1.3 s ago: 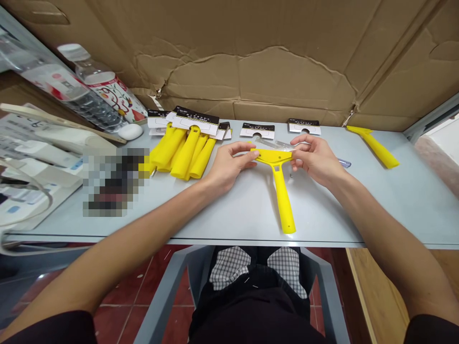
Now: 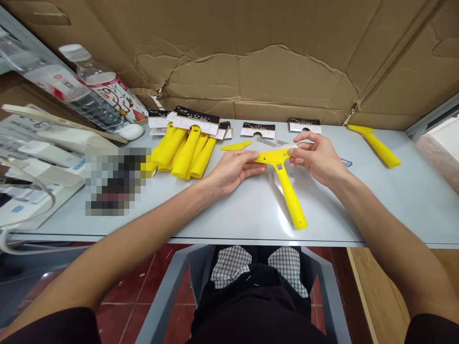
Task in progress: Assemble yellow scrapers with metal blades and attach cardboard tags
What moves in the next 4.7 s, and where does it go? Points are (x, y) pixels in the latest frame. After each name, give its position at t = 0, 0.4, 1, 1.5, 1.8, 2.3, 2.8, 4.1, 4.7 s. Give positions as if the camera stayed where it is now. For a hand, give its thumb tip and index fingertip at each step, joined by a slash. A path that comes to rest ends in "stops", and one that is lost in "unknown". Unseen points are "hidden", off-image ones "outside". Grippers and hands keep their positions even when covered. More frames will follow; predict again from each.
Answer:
yellow scraper with metal blade: (286, 185) (285, 184) (279, 187) (276, 185) (276, 185) (279, 191) (286, 193) stops
left hand: (261, 154)/(262, 153) (261, 151)/(264, 156) (259, 154)/(259, 159) (256, 154)/(257, 159) (255, 154)/(258, 158) (259, 158)/(262, 162) (264, 160)/(266, 167) stops
right hand: (284, 152)/(295, 142) (287, 152)/(296, 142) (297, 144)/(300, 144) (301, 159)/(294, 159) (300, 160)/(292, 164) (303, 161)/(295, 162) (283, 160)/(276, 164) (275, 162)/(269, 164) (286, 158)/(276, 158)

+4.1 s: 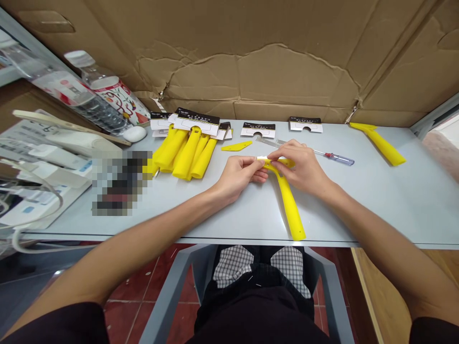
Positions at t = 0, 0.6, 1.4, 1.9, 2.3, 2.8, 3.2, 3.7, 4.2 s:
yellow scraper with metal blade: (287, 195) (286, 194) (283, 187) (283, 188) (281, 189) (282, 189) (275, 186) (257, 184) (259, 170)
yellow plastic blade clamp plate: (274, 164) (274, 164) (272, 157) (272, 157) (270, 158) (271, 158) (270, 154) stops
left hand: (267, 161)/(269, 167) (264, 160)/(267, 167) (259, 154)/(263, 160) (261, 159)/(262, 163) (261, 157)/(263, 162) (263, 159)/(263, 164) (260, 152)/(257, 151) (268, 175)/(267, 148) (268, 176)/(269, 152)
right hand: (275, 161)/(268, 164) (286, 157)/(276, 158) (280, 154)/(280, 158) (279, 155)/(280, 159) (277, 156)/(279, 159) (278, 156)/(280, 160) (276, 153)/(282, 157) (278, 158)/(287, 158) (274, 164)/(279, 157)

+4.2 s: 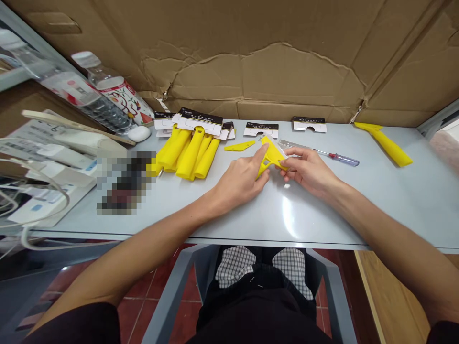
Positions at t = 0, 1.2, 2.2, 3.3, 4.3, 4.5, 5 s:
yellow scraper with metal blade: (263, 170) (251, 183) (252, 185) (255, 188) (249, 183) stops
yellow plastic blade clamp plate: (273, 152) (268, 152) (268, 152) (268, 154) (262, 151) stops
screwdriver with translucent purple handle: (338, 157) (338, 157) (338, 157) (338, 157) (332, 153) (334, 155) (305, 166)
small metal screw: hidden (293, 175) (297, 169) (279, 160) (272, 153) stops
left hand: (271, 176)/(272, 153) (270, 172)/(262, 171) (273, 172)/(262, 172) (276, 180)/(268, 178) (265, 167)/(256, 167) stops
right hand: (277, 164)/(282, 157) (300, 177)/(294, 178) (302, 169)/(297, 172) (284, 159)/(281, 163) (330, 160)/(329, 155) (337, 161)/(334, 157) (307, 171)/(303, 170)

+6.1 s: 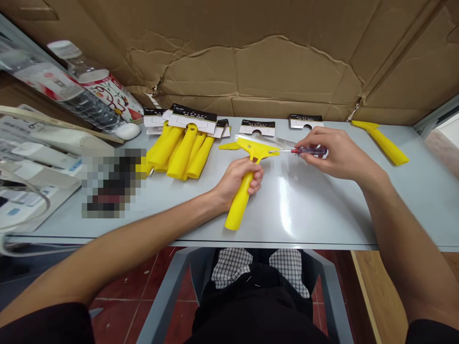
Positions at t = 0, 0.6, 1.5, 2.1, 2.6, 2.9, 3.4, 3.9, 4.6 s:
screwdriver with translucent purple handle: (303, 150) (302, 149) (302, 151) (297, 150) (291, 147) (295, 149) stops
left hand: (263, 169)/(254, 172) (267, 173)/(258, 174) (270, 176)/(260, 176) (268, 175)/(257, 177) (266, 173)/(256, 176) (266, 174)/(257, 178) stops
right hand: (300, 155)/(292, 153) (303, 153)/(293, 151) (311, 153)/(293, 155) (292, 155)/(290, 149) (306, 153)/(295, 132) (306, 152)/(313, 146) (318, 144)/(307, 134) (308, 148)/(308, 143) (308, 147)/(317, 148)

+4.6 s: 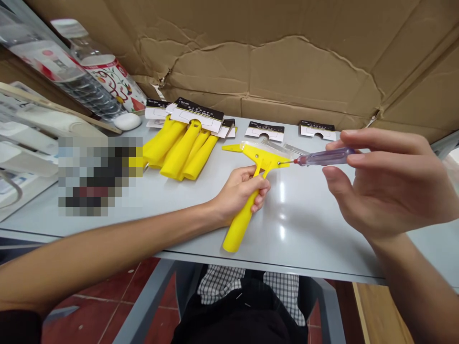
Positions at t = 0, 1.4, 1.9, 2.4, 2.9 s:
screwdriver with translucent purple handle: (316, 160) hidden hidden (323, 170) (315, 168)
left hand: (274, 185)/(261, 191) (281, 176)/(264, 184) (278, 180)/(260, 187) (275, 178)/(262, 189) (275, 180)/(264, 192)

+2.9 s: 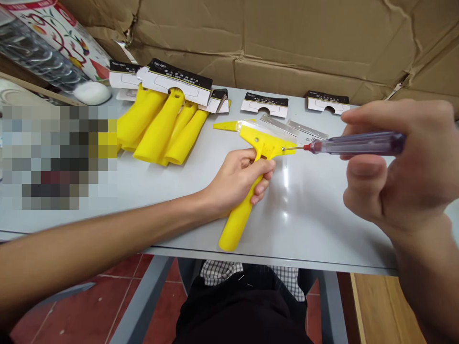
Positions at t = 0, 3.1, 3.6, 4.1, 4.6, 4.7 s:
screwdriver with translucent purple handle: (342, 145) hidden (335, 131) (315, 135) (299, 157) (301, 160)
small metal screw: (283, 150) hidden (283, 145) (282, 148) (283, 142) (288, 140)

